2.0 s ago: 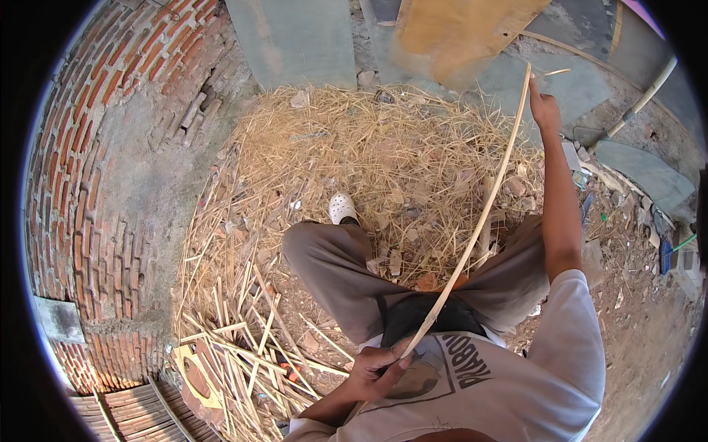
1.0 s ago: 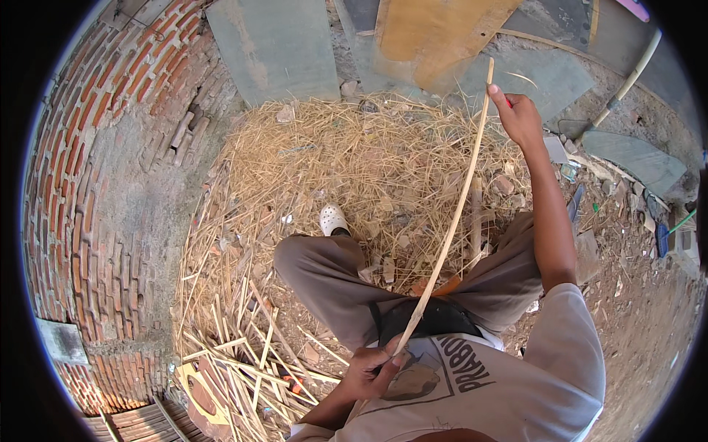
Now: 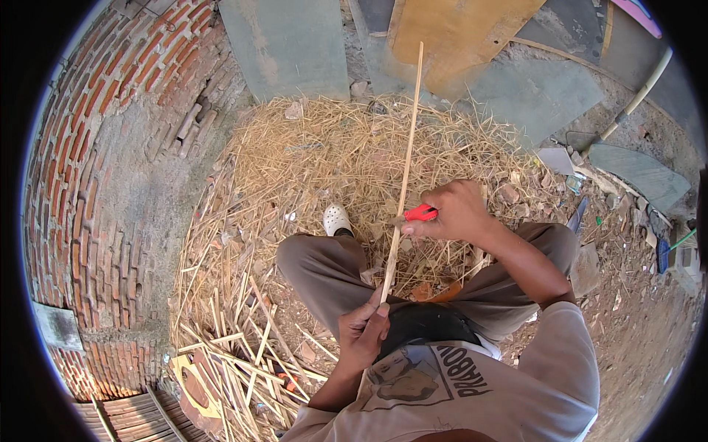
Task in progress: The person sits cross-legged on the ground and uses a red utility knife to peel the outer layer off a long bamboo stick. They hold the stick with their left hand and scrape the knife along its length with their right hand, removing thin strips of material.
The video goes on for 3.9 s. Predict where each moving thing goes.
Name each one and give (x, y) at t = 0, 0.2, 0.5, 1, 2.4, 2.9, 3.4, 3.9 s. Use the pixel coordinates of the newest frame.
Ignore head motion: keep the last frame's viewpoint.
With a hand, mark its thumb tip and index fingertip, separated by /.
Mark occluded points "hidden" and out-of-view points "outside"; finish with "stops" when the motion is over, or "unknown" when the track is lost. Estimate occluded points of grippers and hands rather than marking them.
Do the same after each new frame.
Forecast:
long bamboo stick: (400, 210) (403, 209) (414, 223) (445, 225) (411, 217) (438, 232) (375, 241) (316, 140)
red utility knife: (418, 213) (417, 222) (447, 148) (486, 102) (438, 172) (489, 107) hidden hidden
left hand: (383, 308)/(384, 284) (386, 312)/(385, 286) (391, 320)/(390, 293) (404, 342)/(411, 317) (387, 302)/(395, 273) (397, 330)/(404, 300) (366, 307)/(365, 279) (312, 126)/(319, 111)
right hand: (408, 226)/(438, 209) (406, 232)/(436, 213) (420, 167)/(456, 166) (471, 104)/(493, 119) (423, 180)/(454, 173) (471, 105)/(491, 120) (498, 97)/(511, 128) (441, 148)/(464, 165)

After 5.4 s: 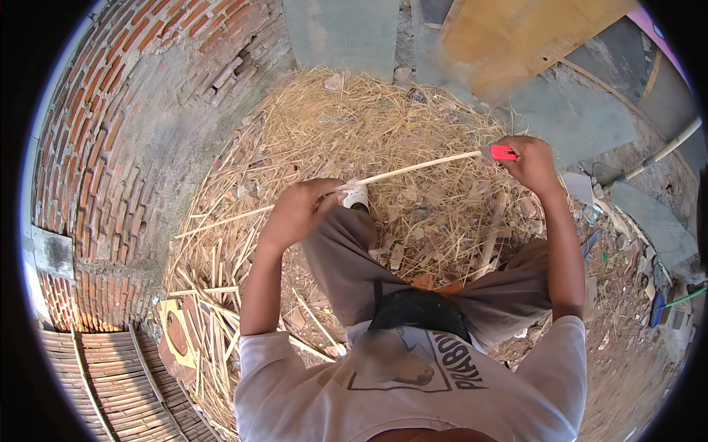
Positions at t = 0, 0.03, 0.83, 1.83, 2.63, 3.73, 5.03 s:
long bamboo stick: (348, 186) (373, 191) (429, 182) (433, 195) (441, 210) (434, 206) (415, 195)
red utility knife: (501, 152) (508, 142) (437, 206) (456, 179) (485, 147) (483, 145) (429, 221)
left hand: (343, 198)/(344, 190) (352, 205)/(353, 202) (413, 245)/(419, 224) (404, 250)/(424, 238) (404, 277)/(423, 269) (407, 265)/(419, 249) (387, 269)/(394, 249)
right hand: (503, 155)/(504, 146) (504, 148)/(508, 138) (425, 222)/(458, 203) (443, 184)/(472, 182) (472, 149)/(495, 159) (459, 159)/(487, 163) (420, 224)/(452, 216)

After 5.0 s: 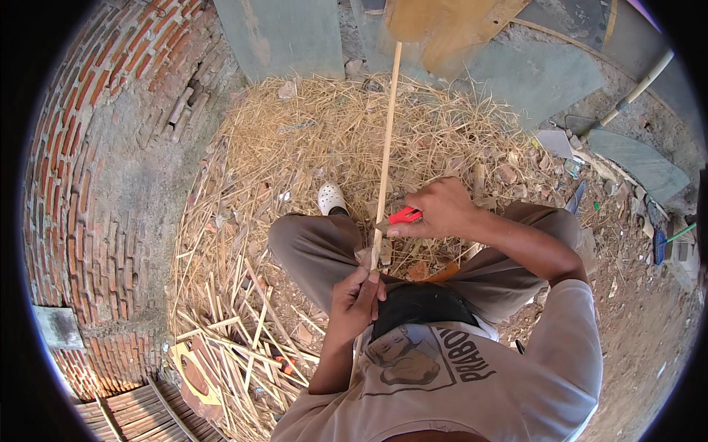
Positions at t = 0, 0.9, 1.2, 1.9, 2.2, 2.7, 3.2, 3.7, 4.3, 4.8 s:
long bamboo stick: (383, 193) (403, 212) (412, 210) (394, 212) (397, 207) (397, 184) (432, 227) (395, 197) (395, 196) (394, 188)
red utility knife: (404, 217) (429, 168) (441, 134) (443, 144) (422, 180) (413, 188) (483, 92) (410, 215) (408, 206) (410, 198)
left hand: (372, 276)/(375, 253) (394, 290)/(391, 262) (401, 300)/(399, 270) (382, 301)/(385, 277) (388, 295)/(386, 272) (388, 289)/(385, 263) (403, 326)/(406, 299) (383, 288)/(381, 262) (384, 289)/(381, 264) (381, 282)/(377, 252)
right hand: (395, 223)/(427, 205) (412, 191)/(445, 172) (427, 142)/(455, 138) (429, 152)/(457, 156) (407, 207)/(439, 189) (403, 208)/(436, 182) (473, 86)/(492, 109) (401, 224)/(430, 203) (400, 215)/(435, 198) (396, 223)/(430, 200)

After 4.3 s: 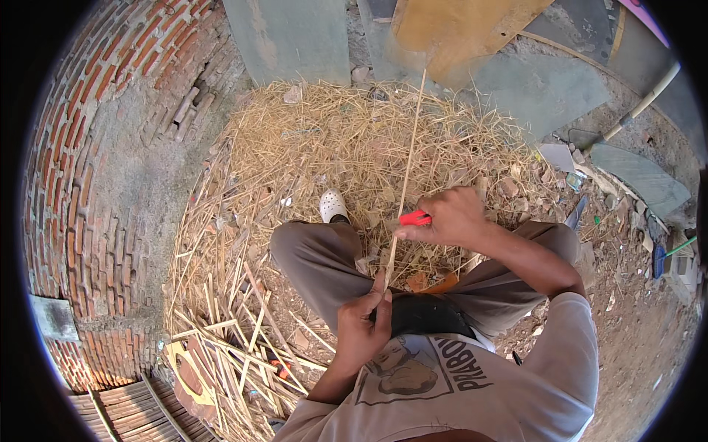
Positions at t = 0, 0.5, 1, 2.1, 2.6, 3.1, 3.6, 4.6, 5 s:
long bamboo stick: (402, 208) (401, 199) (404, 200) (393, 209) (398, 201) (424, 220) (404, 201) (400, 217) (404, 211)
red utility knife: (414, 218) (416, 210) (420, 206) (407, 239) (415, 214) (460, 128) (418, 206) (429, 178) (431, 165)
left hand: (386, 300)/(385, 274) (383, 292)/(381, 263) (386, 289)/(385, 264) (380, 296)/(381, 272) (386, 291)/(386, 269) (394, 312)/(394, 287) (389, 303)/(389, 280) (386, 300)/(387, 275) (393, 305)/(395, 280)
right hand: (406, 226)/(442, 211) (402, 235)/(436, 213) (407, 227)/(442, 203) (398, 252)/(428, 227) (403, 235)/(436, 209) (431, 142)/(462, 150) (407, 212)/(442, 198) (409, 205)/(440, 187) (419, 175)/(451, 168)

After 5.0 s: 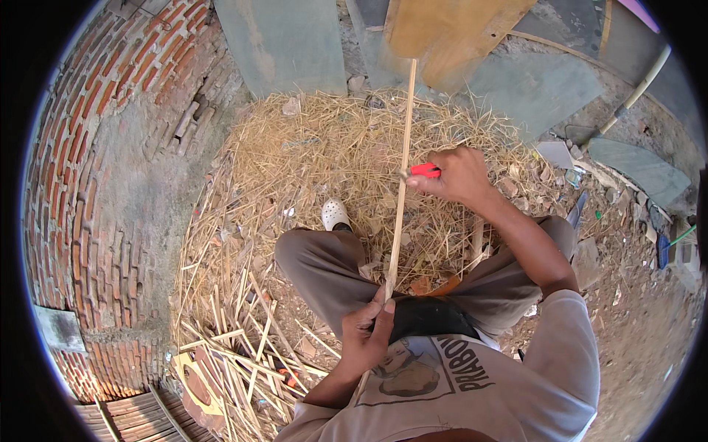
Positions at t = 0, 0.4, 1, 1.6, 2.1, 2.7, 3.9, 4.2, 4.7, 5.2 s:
long bamboo stick: (399, 215) (442, 237) (406, 217) (403, 229) (394, 229) (375, 229) (427, 237) (400, 237) (397, 224) (406, 228)
red utility knife: (424, 170) (499, 95) (435, 176) (429, 168) (414, 218) hidden (476, 105) (460, 135) (422, 201) (439, 152)
left hand: (393, 308)/(393, 283) (401, 341)/(410, 316) (387, 301)/(387, 269) (384, 314)/(384, 283) (384, 309)/(382, 278) (372, 312)/(367, 280) (398, 326)/(402, 291) (385, 326)/(385, 291) (385, 297)/(383, 264) (394, 314)/(388, 277)
right hand: (412, 180)/(444, 171) (482, 83)/(497, 109) (414, 204)/(448, 192) (416, 180)/(445, 181) (403, 219)/(430, 204) (445, 139)/(464, 160) (458, 102)/(477, 116) (459, 108)/(477, 131) (407, 226)/(439, 206) (424, 161)/(455, 160)

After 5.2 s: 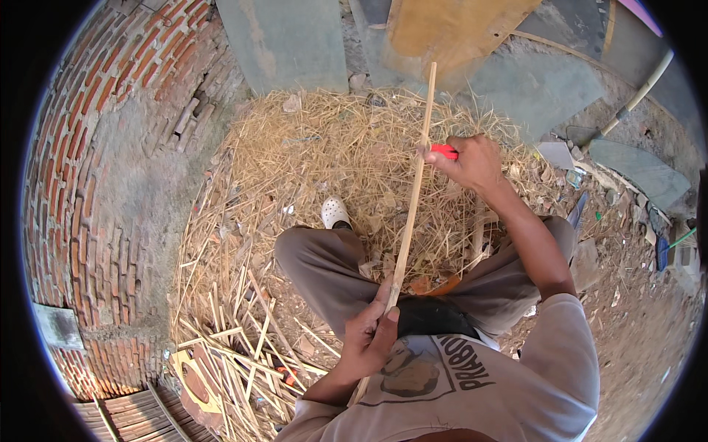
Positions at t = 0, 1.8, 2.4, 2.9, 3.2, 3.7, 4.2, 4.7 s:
long bamboo stick: (409, 228) (432, 246) (393, 229) (392, 226) (420, 237) (407, 226) (422, 240) (391, 207)
red utility knife: (442, 151) (486, 102) (420, 211) (419, 194) (461, 126) (434, 174) (470, 107) (420, 216)
left hand: (396, 314)/(390, 277) (401, 348)/(406, 316) (382, 312)/(377, 280) (387, 313)/(383, 281) (396, 330)/(395, 297) (391, 324)/(388, 292) (391, 349)/(393, 318) (380, 313)/(377, 283)
right hand: (428, 160)/(459, 160) (470, 95)/(491, 113) (403, 231)/(435, 212) (407, 202)/(438, 187) (440, 134)/(463, 148) (418, 190)/(451, 173) (453, 108)/(478, 115) (408, 228)/(440, 209)

